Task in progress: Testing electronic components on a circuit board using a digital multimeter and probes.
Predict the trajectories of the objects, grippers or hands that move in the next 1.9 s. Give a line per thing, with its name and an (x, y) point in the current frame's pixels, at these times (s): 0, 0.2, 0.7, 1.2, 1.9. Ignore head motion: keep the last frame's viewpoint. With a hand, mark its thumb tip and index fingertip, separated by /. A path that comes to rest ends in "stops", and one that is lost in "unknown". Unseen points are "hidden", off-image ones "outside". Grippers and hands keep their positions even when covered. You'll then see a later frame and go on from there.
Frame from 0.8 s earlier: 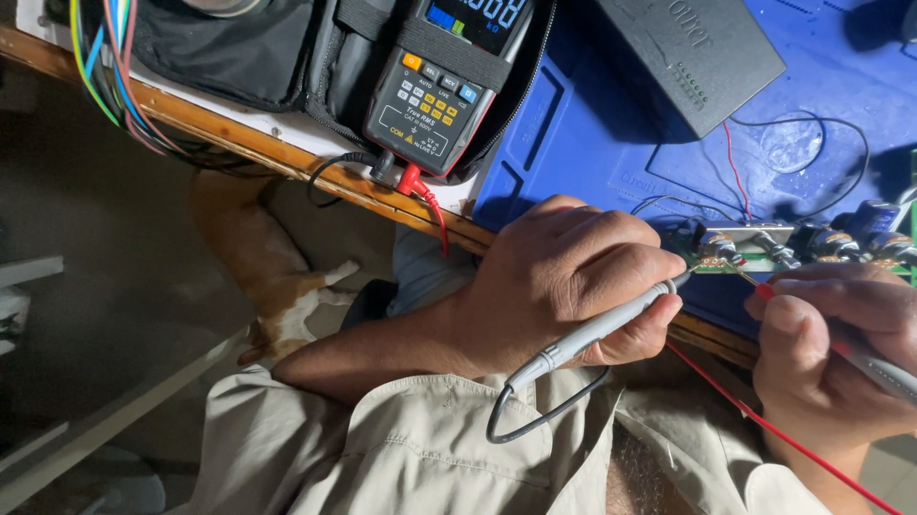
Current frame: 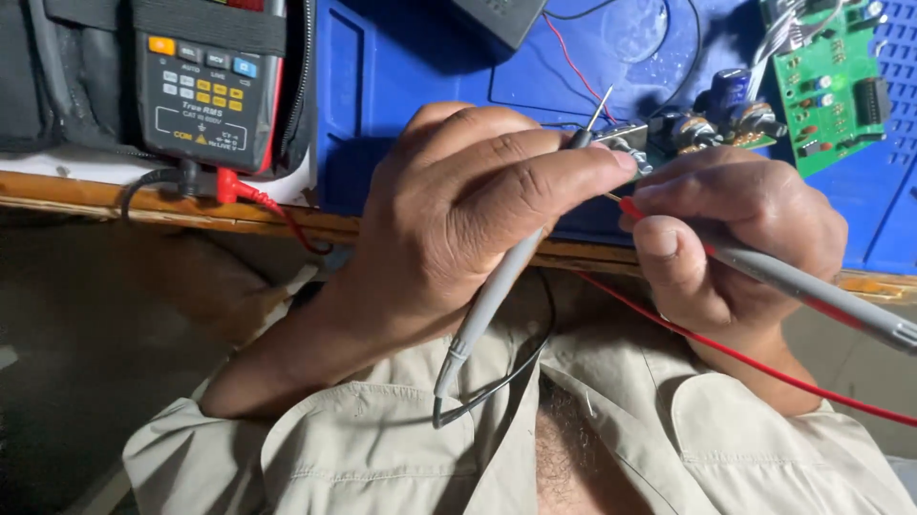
gray multimeter probe with black lead: (509, 269) (510, 264) (507, 228) (502, 188) (488, 386)
gray and red multimeter probe: (774, 273) (769, 271) (779, 263) (789, 299) (596, 280)
narrow green circuit board with potentiometers: (685, 140) (688, 138) (685, 129) (652, 116) (635, 178)
left hand: (579, 188)/(614, 160) (573, 163)/(609, 162) (586, 139)/(579, 128) (547, 89)/(548, 96) (576, 403)/(555, 291)
right hand: (656, 220)/(659, 200) (656, 218)/(656, 200) (674, 213)/(681, 174) (708, 240)/(716, 185) (587, 323)/(585, 237)

